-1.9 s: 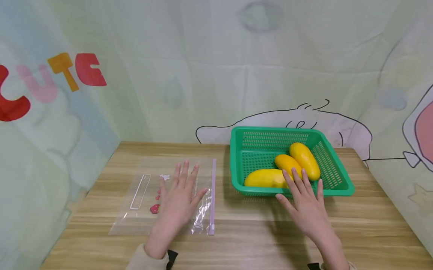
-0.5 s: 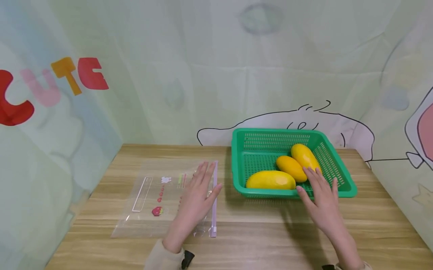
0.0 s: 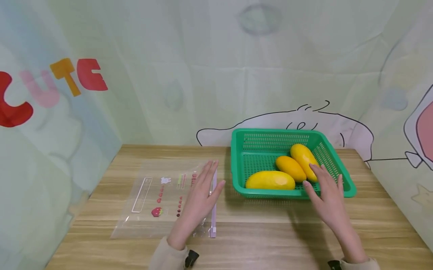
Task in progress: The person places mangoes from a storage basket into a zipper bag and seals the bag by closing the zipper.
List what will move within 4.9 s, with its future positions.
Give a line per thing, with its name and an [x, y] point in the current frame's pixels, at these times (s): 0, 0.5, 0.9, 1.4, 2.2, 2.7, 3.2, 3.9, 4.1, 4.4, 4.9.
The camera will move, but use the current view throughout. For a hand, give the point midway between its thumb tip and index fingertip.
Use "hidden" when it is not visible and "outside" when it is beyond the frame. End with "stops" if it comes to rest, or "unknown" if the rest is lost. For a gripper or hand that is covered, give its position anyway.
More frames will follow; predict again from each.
left hand: [213, 170] [216, 164] [220, 162] [223, 161] [225, 162] stops
right hand: [297, 172] [304, 170] [308, 168] [314, 166] [323, 165] [326, 165] [329, 165] [332, 165] stops

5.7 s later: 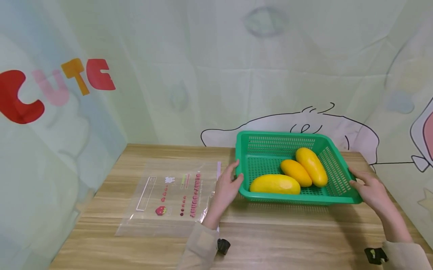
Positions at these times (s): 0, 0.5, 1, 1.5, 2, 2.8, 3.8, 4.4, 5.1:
green plastic basket: [294, 167] [294, 167] [295, 167] [294, 168] [294, 168] [295, 172] [296, 176] stops
left hand: [233, 166] [233, 166] [233, 167] [233, 167] [234, 168] [233, 172] [234, 177] [231, 173] [220, 175]
right hand: [340, 171] [340, 171] [340, 171] [340, 171] [340, 172] [342, 176] [345, 180] stops

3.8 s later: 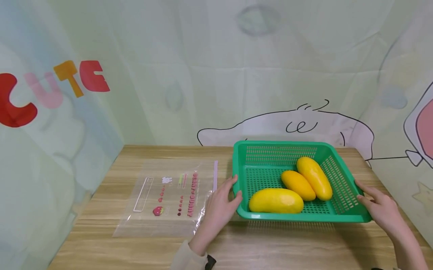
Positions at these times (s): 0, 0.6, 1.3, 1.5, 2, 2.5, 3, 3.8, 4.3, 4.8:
left hand: [231, 182] [228, 179] [217, 181] [215, 182] [213, 186] [210, 188] [209, 188] [208, 189] [209, 189] [208, 193]

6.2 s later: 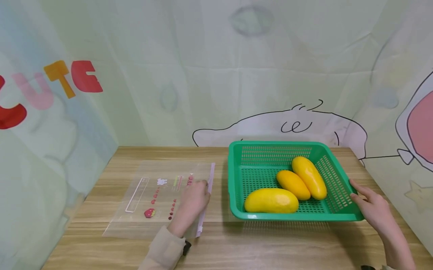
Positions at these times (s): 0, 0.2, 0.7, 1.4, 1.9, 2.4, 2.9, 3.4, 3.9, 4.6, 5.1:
clear zipper bag: [164, 199] [164, 199] [165, 199] [170, 200] [173, 200] [176, 199] [179, 199] [181, 198] [184, 197] [187, 196] [189, 194]
left hand: [199, 190] [199, 189] [199, 187] [201, 184] [203, 180] [201, 177] [201, 176] [202, 173] [204, 171] [205, 169] [206, 168]
right hand: [341, 183] [341, 183] [341, 183] [341, 183] [339, 183] [339, 183] [340, 184] [346, 183] [347, 179] [339, 175] [330, 173]

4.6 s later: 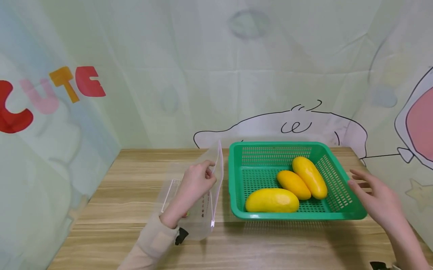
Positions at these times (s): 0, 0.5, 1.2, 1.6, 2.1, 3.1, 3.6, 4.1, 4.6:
clear zipper bag: [188, 197] [191, 195] [194, 195] [195, 194] [196, 193] [199, 194] stops
left hand: [206, 170] [207, 169] [210, 169] [211, 168] [213, 168] [217, 168] [216, 167] stops
right hand: [338, 174] [329, 172] [301, 168] [283, 167] [263, 167] [233, 171] [224, 171] stops

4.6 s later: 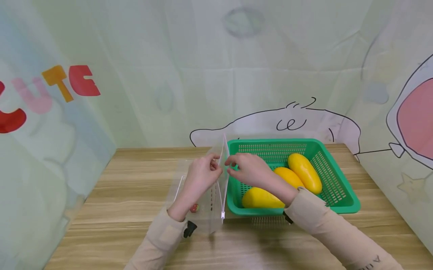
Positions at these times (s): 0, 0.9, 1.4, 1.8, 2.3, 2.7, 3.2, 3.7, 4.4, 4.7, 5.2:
clear zipper bag: [197, 191] [200, 188] [200, 186] [200, 184] [199, 182] [199, 182] [200, 183] stops
left hand: [211, 163] [201, 160] [198, 153] [195, 149] [189, 144] [183, 145] [181, 149] [193, 150] [199, 152] stops
right hand: [218, 168] [221, 166] [226, 163] [229, 160] [232, 159] [234, 160] [235, 161] [231, 162] [230, 160] [238, 161] [241, 167]

